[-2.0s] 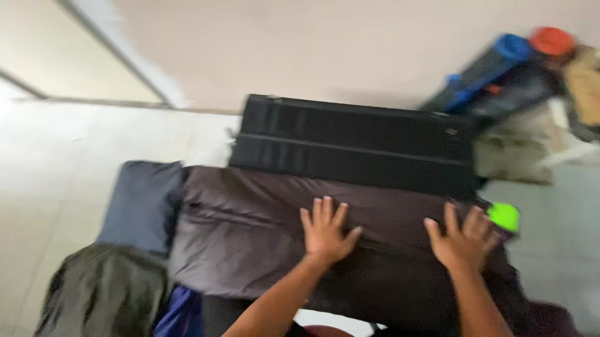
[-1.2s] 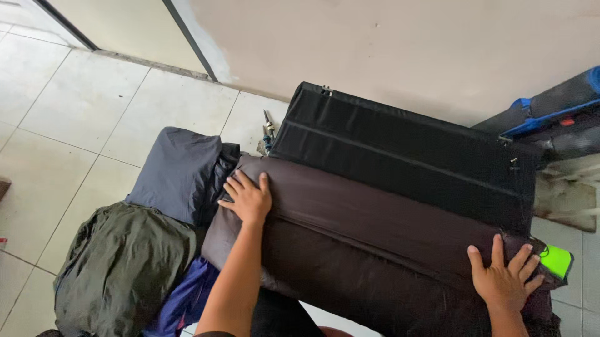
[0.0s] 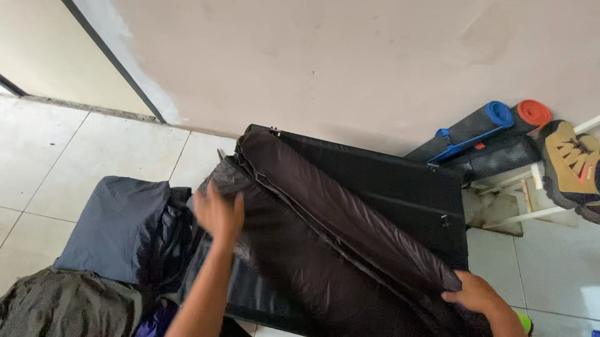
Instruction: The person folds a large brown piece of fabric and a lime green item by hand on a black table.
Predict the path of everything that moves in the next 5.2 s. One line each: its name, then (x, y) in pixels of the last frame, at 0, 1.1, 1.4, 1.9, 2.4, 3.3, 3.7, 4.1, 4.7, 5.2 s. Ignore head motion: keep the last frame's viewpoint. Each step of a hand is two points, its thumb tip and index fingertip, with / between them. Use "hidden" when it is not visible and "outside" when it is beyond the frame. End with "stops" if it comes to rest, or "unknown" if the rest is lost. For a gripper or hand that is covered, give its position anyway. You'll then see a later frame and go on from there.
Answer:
brown sleeping bag with lime green lining: (328, 253) (363, 228) (359, 242) (341, 248) (341, 253) (341, 250) (342, 256) (340, 251) (340, 245) (340, 244)
left hand: (240, 194)/(211, 183) (335, 250)/(311, 226) (325, 223)/(303, 199) (318, 277)/(306, 241) (359, 324)/(362, 299) outside outside outside/(330, 326) outside/(316, 322) outside/(311, 325)
right hand: (442, 295)/(444, 282) (420, 320)/(441, 316) (402, 295)/(414, 293) (369, 285)/(380, 285) outside outside outside outside/(355, 330) outside/(339, 326) outside/(342, 332)

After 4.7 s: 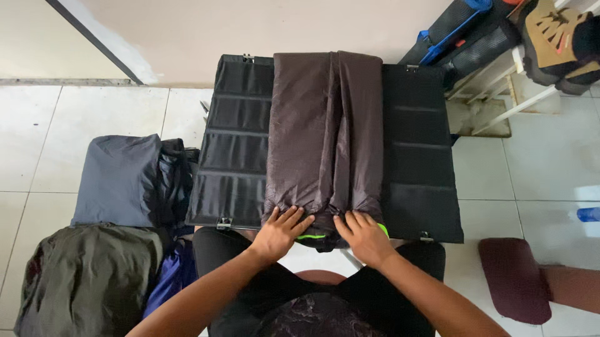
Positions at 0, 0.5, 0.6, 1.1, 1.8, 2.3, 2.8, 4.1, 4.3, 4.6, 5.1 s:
left hand: (298, 235)/(314, 218) (292, 233)/(309, 220) (294, 229)/(308, 217) (313, 236)/(337, 187) (322, 235)/(344, 190) (329, 226)/(330, 203) (335, 224)/(328, 208) (305, 231)/(292, 207) (308, 232)/(300, 193) (311, 230)/(315, 199) (314, 232)/(313, 203)
right hand: (347, 234)/(335, 219) (346, 236)/(338, 222) (345, 231)/(339, 218) (341, 223)/(339, 210) (340, 224)/(339, 214) (348, 220)/(343, 196) (338, 233)/(337, 193) (337, 228)/(339, 207) (339, 225)/(339, 210) (336, 225)/(338, 210) (341, 185)/(353, 179)

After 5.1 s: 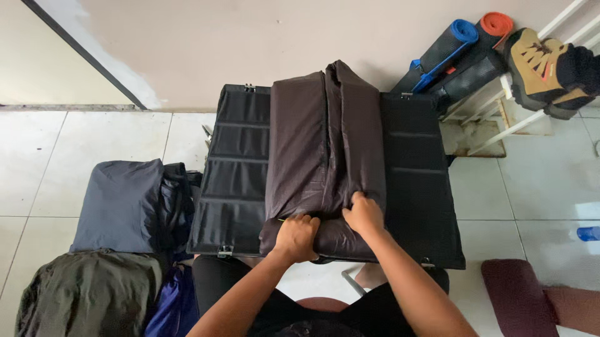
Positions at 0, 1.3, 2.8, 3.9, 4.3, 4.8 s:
left hand: (315, 258)/(314, 228) (318, 255)/(338, 206) (314, 257)/(319, 221) (317, 257)/(323, 212) (318, 256)/(321, 204) (321, 251)/(320, 201)
right hand: (341, 209)/(353, 203) (352, 263)/(343, 232) (342, 224)/(348, 207) (330, 210)/(327, 211) (321, 253)/(322, 213) (328, 244)/(316, 210)

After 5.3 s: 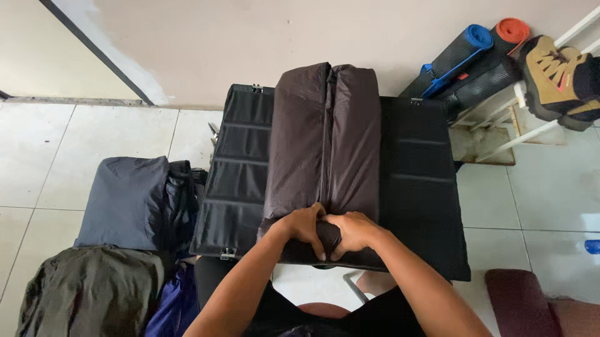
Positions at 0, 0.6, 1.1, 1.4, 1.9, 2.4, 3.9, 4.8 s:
left hand: (328, 256)/(325, 215) (326, 252)/(325, 215) (293, 255)/(296, 211) (289, 221)/(274, 198) (271, 218)/(258, 223) (307, 255)/(313, 206) (313, 274)/(314, 233) (314, 269)/(320, 218)
right hand: (329, 261)/(326, 227) (332, 259)/(318, 220) (328, 253)/(314, 210) (330, 253)/(317, 208) (327, 252)/(315, 208) (326, 253)/(319, 208) (324, 211)/(330, 214) (332, 220)/(322, 203)

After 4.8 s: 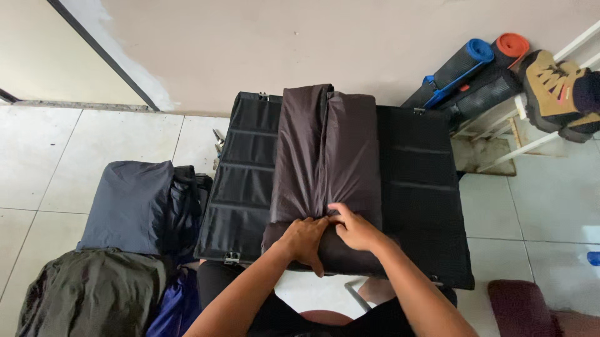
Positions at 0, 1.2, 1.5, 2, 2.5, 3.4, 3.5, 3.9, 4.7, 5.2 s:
brown sleeping bag with lime green lining: (326, 183) (327, 189) (324, 186) (324, 185) (321, 186) (326, 195) stops
left hand: (321, 275)/(327, 223) (328, 260)/(328, 233) (319, 250)/(322, 232) (322, 242)/(323, 227) (309, 271)/(312, 215) (308, 259)/(310, 215) (303, 261)/(308, 216) (301, 262)/(308, 219) (264, 226)/(259, 222) (272, 220)/(270, 244)
right hand: (339, 225)/(330, 208) (364, 273)/(353, 227) (357, 286)/(357, 232) (365, 264)/(355, 222) (370, 261)/(352, 216) (364, 259)/(370, 213) (371, 250)/(385, 227) (373, 247)/(370, 242) (346, 275)/(345, 218) (346, 270)/(343, 217)

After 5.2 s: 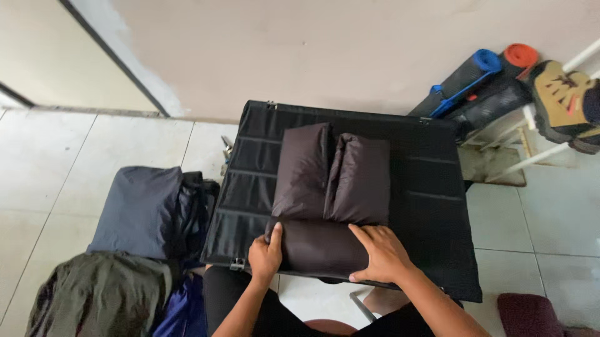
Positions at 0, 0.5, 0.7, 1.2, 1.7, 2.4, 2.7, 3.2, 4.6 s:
brown sleeping bag with lime green lining: (330, 204) (331, 208) (331, 209) (331, 212) (330, 210) (329, 211) (330, 212) (331, 214) (323, 222)
left hand: (278, 226)/(275, 251) (305, 209)/(299, 199) (317, 210)/(324, 193) (324, 214)/(326, 210) (338, 205)/(331, 209) (339, 201)/(338, 199) (341, 214)/(338, 212) (341, 263)/(336, 229) (341, 241)/(327, 238)
right hand: (351, 279)/(349, 225) (352, 284)/(349, 230) (355, 287)/(349, 233) (353, 286)/(350, 232) (353, 286)/(350, 231) (355, 283)/(350, 232) (355, 283)/(351, 231) (351, 273)/(350, 240) (365, 281)/(347, 230)

